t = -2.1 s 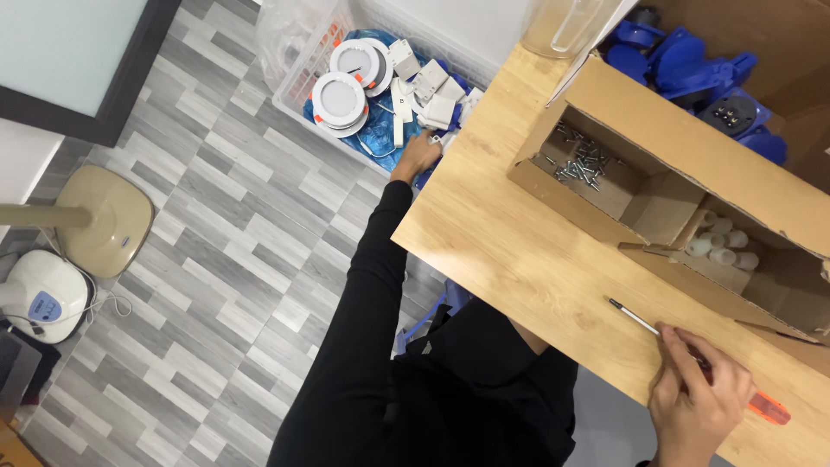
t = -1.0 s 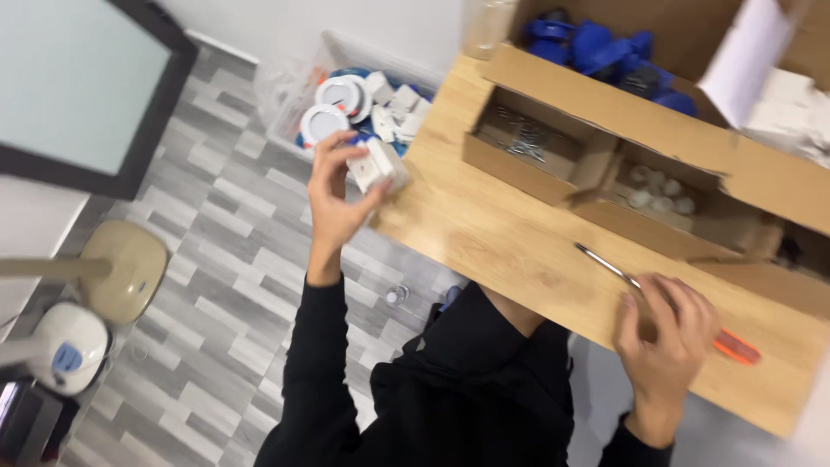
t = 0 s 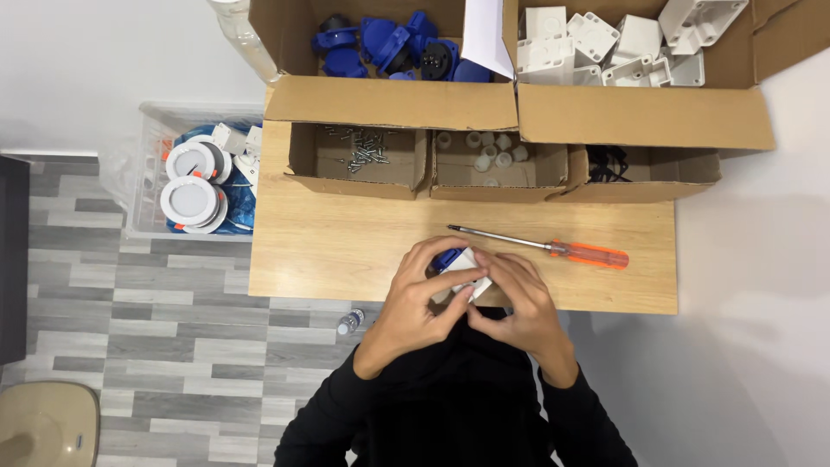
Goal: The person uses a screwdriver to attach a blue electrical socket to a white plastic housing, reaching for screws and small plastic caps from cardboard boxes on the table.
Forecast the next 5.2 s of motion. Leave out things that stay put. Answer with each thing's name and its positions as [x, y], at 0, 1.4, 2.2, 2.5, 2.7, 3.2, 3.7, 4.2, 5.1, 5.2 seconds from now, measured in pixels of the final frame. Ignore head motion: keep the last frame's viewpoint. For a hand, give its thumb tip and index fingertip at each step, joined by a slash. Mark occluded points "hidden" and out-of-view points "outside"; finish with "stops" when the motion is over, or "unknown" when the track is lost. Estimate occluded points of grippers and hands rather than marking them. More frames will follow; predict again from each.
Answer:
left hand: [472, 289]/[483, 277] [484, 288]/[489, 282] [483, 303]/[491, 288] [483, 293]/[491, 284] [485, 302]/[493, 288] [489, 295]/[493, 281] [477, 288]/[492, 286] [494, 306]/[492, 274] [419, 238]/[452, 231] [418, 235]/[454, 239]

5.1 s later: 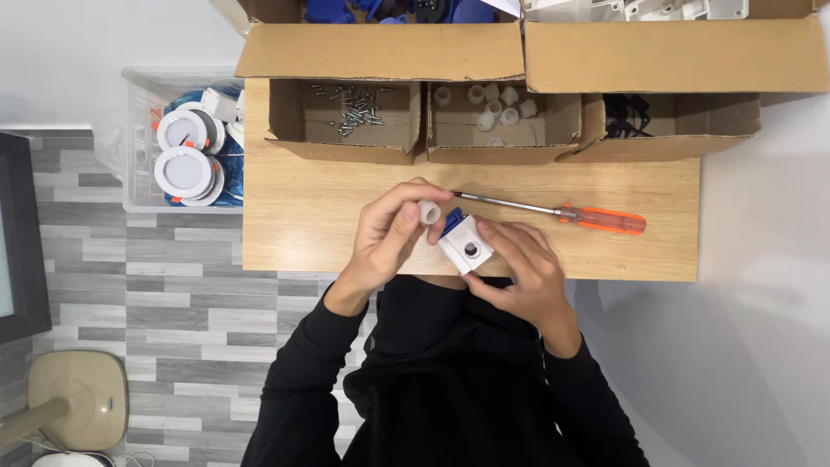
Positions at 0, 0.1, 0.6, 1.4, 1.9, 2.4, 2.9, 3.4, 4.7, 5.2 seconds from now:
white housing with blue socket: [464, 243] [464, 240] [461, 242] [464, 247] [454, 245] [454, 241] [452, 239] [451, 238] stops
orange-handled screwdriver: [558, 211] [558, 211] [558, 211] [558, 211] [558, 211] [556, 215] [592, 256] [569, 294] stops
left hand: [412, 204]/[449, 195] [411, 201]/[451, 204] [470, 160]/[465, 148] [456, 279]/[479, 247] [471, 275]/[481, 245] [469, 278]/[478, 214] [469, 282]/[465, 222] [465, 278]/[455, 225] [468, 263]/[450, 220] [474, 262]/[451, 214]
right hand: [464, 269]/[480, 224] [464, 268]/[481, 223] [485, 274]/[503, 241] [556, 255]/[555, 241] [570, 254]/[566, 247] [577, 233]/[601, 206] [637, 290]/[648, 278] [632, 331]/[627, 315] [614, 308]/[609, 299] [626, 294]/[598, 301]

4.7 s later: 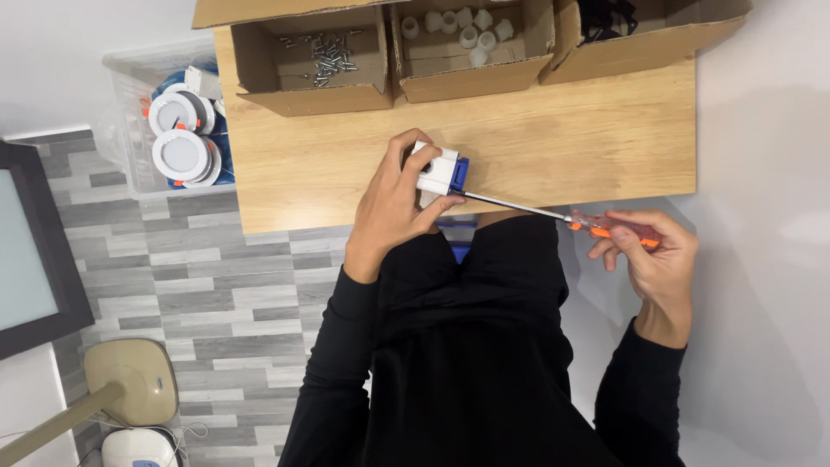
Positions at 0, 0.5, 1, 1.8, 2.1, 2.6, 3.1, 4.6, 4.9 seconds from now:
orange-handled screwdriver: [568, 218] [567, 218] [565, 211] [566, 213] [573, 212] [575, 216] [584, 219] [584, 205] [580, 207]
right hand: [615, 226]/[610, 218] [626, 209]/[600, 222] [617, 227]/[620, 200] [626, 212]/[610, 212] [612, 230]/[627, 215] [622, 223]/[624, 215] [635, 212]/[629, 207] [621, 226]/[646, 202] [627, 208]/[622, 201]

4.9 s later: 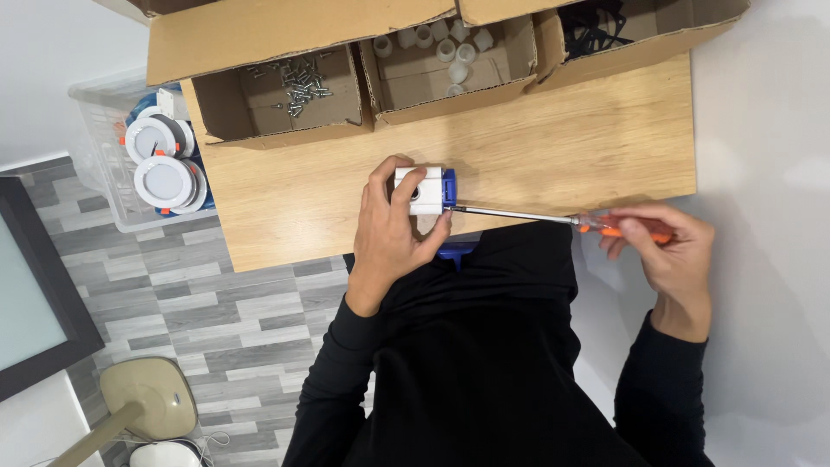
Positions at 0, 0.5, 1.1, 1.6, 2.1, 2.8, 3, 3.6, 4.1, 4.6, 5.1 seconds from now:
orange-handled screwdriver: [573, 221] [580, 222] [588, 219] [594, 218] [599, 205] [585, 210] [581, 210] [572, 218] stops
left hand: [449, 209]/[423, 170] [451, 219]/[423, 176] [400, 171]/[378, 180] [389, 167]/[367, 167] [454, 218]/[434, 173] [450, 215]/[447, 184] stops
right hand: [620, 222]/[615, 214] [623, 244]/[637, 244] [631, 240]/[649, 242] [665, 228]/[666, 211] [675, 211]/[674, 205] [654, 213]/[654, 206] [649, 213]/[649, 206] [623, 216]/[620, 213] [628, 204]/[617, 218] [639, 211]/[614, 205] [617, 233]/[631, 216]

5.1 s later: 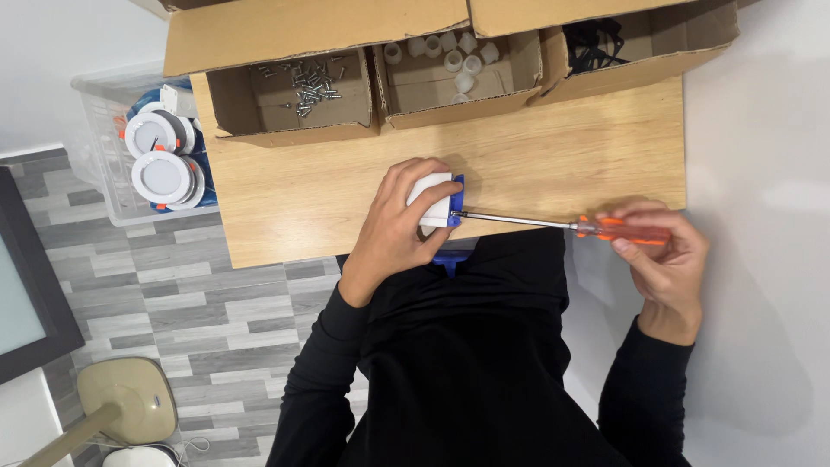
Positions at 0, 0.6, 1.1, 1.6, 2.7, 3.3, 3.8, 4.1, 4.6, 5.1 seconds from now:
orange-handled screwdriver: [572, 226] [573, 224] [572, 229] [568, 230] [572, 228] [574, 229] [576, 230] [584, 229] [593, 227] [597, 226]
left hand: [460, 216]/[458, 186] [459, 215]/[457, 187] [458, 214]/[458, 185] [458, 213]/[458, 184] [459, 214]/[459, 185] [459, 214]/[459, 183] [464, 220]/[461, 186] [463, 221]/[462, 191] [408, 172]/[403, 168] [392, 167]/[378, 158]
right hand: [614, 241]/[628, 225] [611, 241]/[627, 227] [627, 231]/[618, 225] [621, 223]/[609, 225] [628, 238]/[616, 222] [630, 245]/[619, 213] [614, 253]/[628, 247] [624, 256]/[643, 258] [632, 253]/[656, 257] [653, 241]/[663, 221]

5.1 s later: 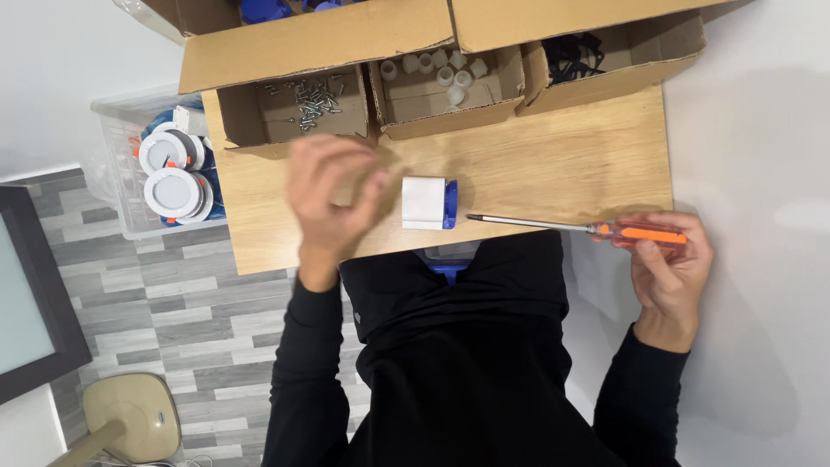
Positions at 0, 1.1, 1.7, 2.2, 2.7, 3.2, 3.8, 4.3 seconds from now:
orange-handled screwdriver: [587, 228] [585, 235] [578, 233] [577, 232] [569, 234] [568, 239] stops
left hand: [385, 171]/[372, 163] [459, 228]/[445, 223] [458, 228]/[453, 216] [459, 227]/[459, 215] stops
right hand: [641, 240]/[650, 221] [659, 230]/[654, 226] [643, 232]/[641, 224] [640, 228]/[636, 223] [615, 251]/[627, 233] [614, 236]/[611, 226] [611, 239]/[610, 227] [633, 226]/[608, 235]

